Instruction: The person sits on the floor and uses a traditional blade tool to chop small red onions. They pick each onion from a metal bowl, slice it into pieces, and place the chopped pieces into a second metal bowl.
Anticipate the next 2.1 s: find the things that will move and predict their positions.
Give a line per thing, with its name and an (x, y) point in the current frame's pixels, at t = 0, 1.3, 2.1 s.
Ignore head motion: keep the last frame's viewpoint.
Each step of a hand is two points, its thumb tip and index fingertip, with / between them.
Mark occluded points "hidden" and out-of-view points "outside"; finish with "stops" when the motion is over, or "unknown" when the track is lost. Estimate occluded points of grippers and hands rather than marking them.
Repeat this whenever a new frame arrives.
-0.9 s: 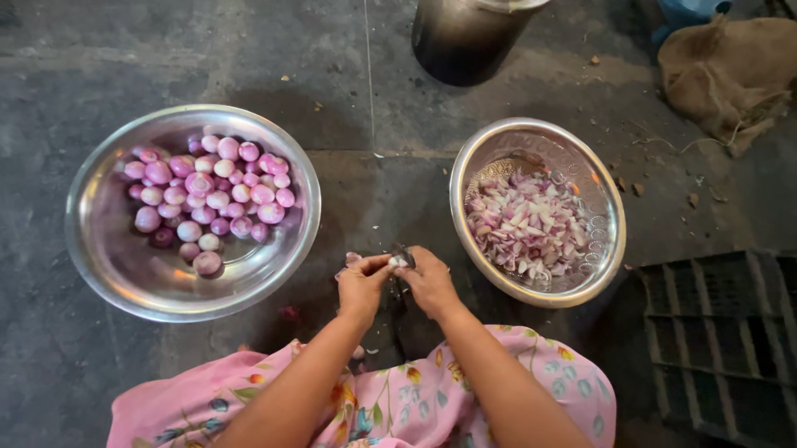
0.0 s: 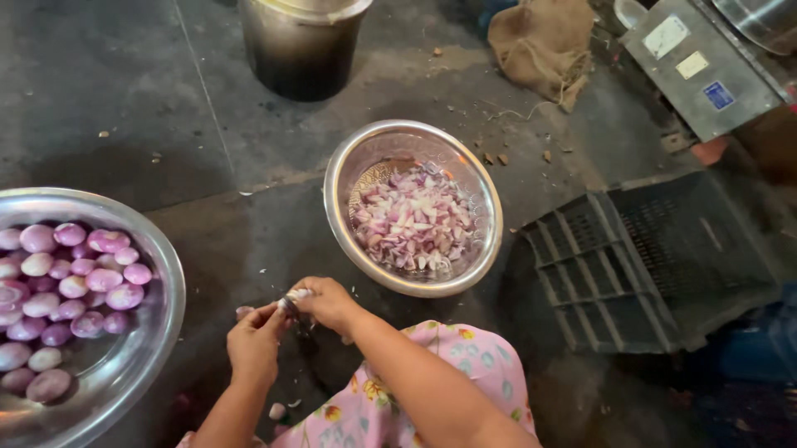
small peeled red onion: (296, 296) (302, 294) (384, 227)
left hand: (282, 307)/(283, 302) (298, 299)/(297, 296) (187, 303)/(189, 313)
right hand: (290, 301)/(288, 299) (302, 293)/(301, 290) (375, 248)/(376, 227)

